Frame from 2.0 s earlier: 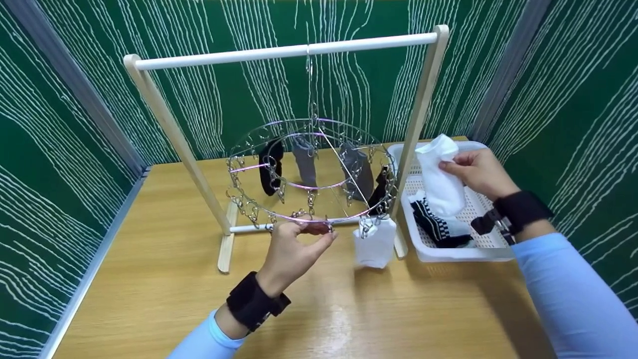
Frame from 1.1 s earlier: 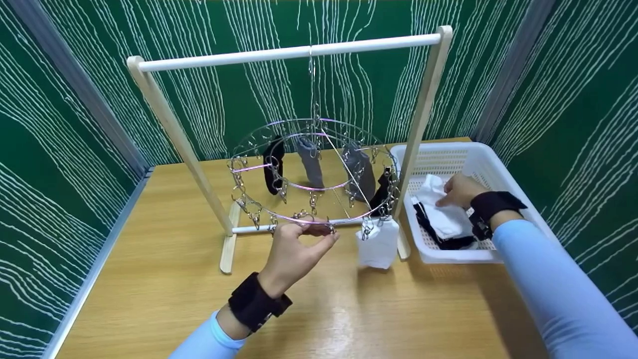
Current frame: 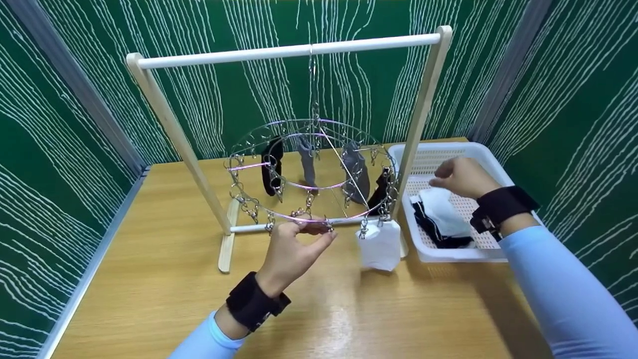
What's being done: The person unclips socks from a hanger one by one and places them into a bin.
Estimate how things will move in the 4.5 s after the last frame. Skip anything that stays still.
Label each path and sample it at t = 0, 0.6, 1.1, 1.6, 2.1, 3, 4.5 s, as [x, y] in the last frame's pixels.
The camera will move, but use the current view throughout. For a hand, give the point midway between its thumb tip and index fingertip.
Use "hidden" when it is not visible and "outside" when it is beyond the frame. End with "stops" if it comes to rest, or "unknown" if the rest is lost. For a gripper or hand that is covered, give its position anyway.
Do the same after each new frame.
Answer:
left hand: [346, 228] [344, 229] [339, 230] [327, 226] [309, 222] [344, 242] [358, 229]
right hand: [445, 179] [425, 183] [400, 188] [395, 193] [390, 198] [380, 203] [374, 208]

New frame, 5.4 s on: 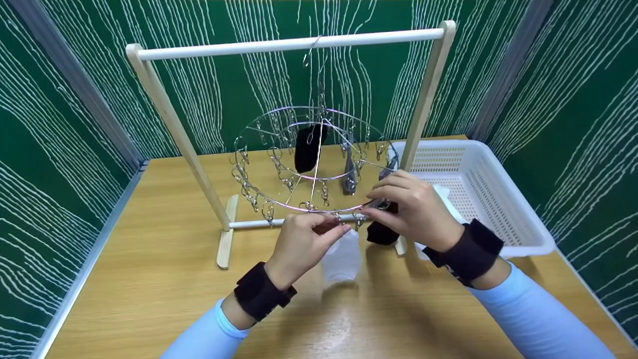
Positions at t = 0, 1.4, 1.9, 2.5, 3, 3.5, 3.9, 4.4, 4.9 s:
white sock: [341, 258] [340, 252] [341, 255] [346, 265] [361, 269] [394, 240] [427, 210] [454, 182] [446, 173]
left hand: [360, 224] [354, 220] [354, 221] [352, 226] [349, 222] [347, 222] stops
right hand: [378, 203] [358, 250] [356, 248] [358, 260] [377, 266] [410, 235] [441, 204] [470, 172] [461, 162]

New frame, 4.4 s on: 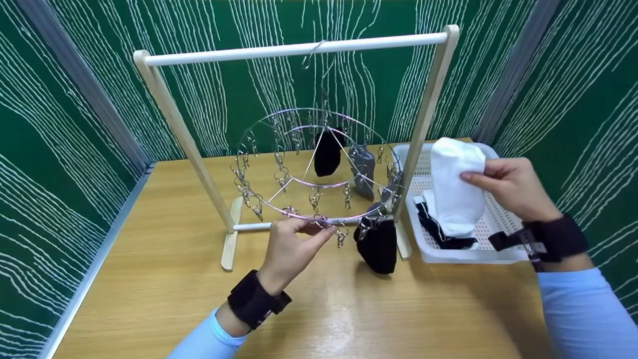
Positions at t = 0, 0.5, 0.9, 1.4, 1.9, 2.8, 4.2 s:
white sock: [458, 185] [451, 177] [444, 190] [446, 207] stops
left hand: [346, 224] [346, 227] [347, 227] [347, 228] [345, 229] [337, 227] [300, 216]
right hand: [474, 175] [466, 165] [451, 174] [454, 184] [458, 198] [459, 179] [399, 200]

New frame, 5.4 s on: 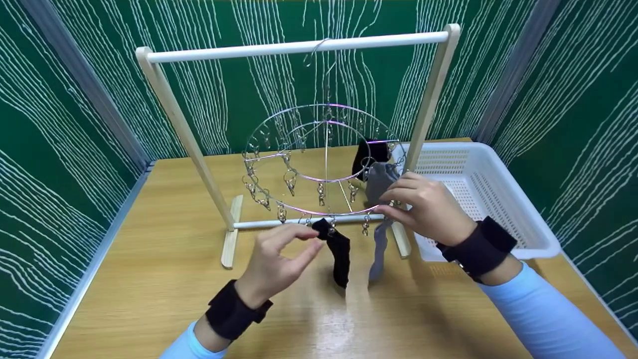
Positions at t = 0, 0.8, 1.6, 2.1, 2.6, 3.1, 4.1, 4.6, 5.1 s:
black sock: [338, 253] [338, 253] [338, 253] [338, 253] [342, 254] [342, 257] [354, 271] [371, 269] [405, 236]
left hand: [331, 237] [346, 229] [349, 231] [348, 228] [349, 224] [350, 227] stops
right hand: [391, 206] [390, 208] [391, 209] [385, 236] [363, 251] [358, 251] [367, 267] [390, 265] [427, 229]

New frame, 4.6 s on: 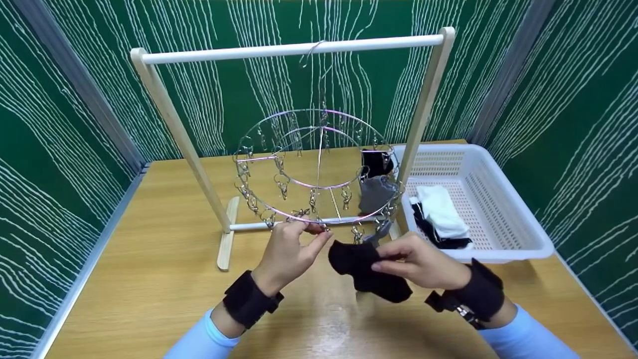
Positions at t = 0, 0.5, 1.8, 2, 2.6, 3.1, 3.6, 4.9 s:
black sock: [368, 270] [402, 238] [441, 181] [439, 190] [440, 206] [441, 206] [447, 203] [447, 203]
left hand: [341, 231] [342, 229] [339, 230] [339, 229] [338, 229] [336, 228] [327, 228] [311, 229]
right hand: [387, 267] [424, 231] [456, 167] [452, 175] [458, 201] [455, 197] [445, 173] [397, 199]

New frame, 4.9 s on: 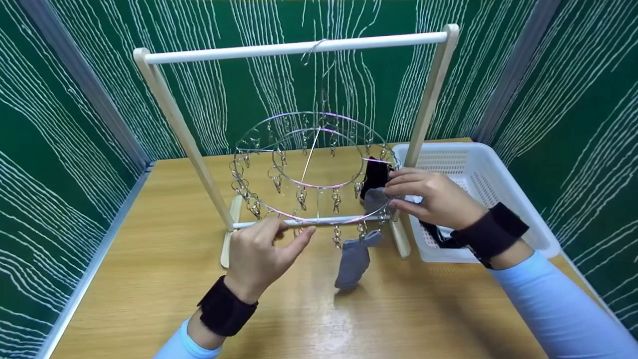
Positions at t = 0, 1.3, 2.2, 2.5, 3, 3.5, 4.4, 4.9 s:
gray sock: [354, 261] [354, 261] [354, 261] [354, 261] [354, 261] [354, 261] [333, 254] [335, 255]
left hand: [314, 228] [302, 207] [341, 228] [345, 231] stops
right hand: [400, 197] [389, 208] [385, 207] [384, 206] [386, 206] [393, 225] [352, 246] [353, 249]

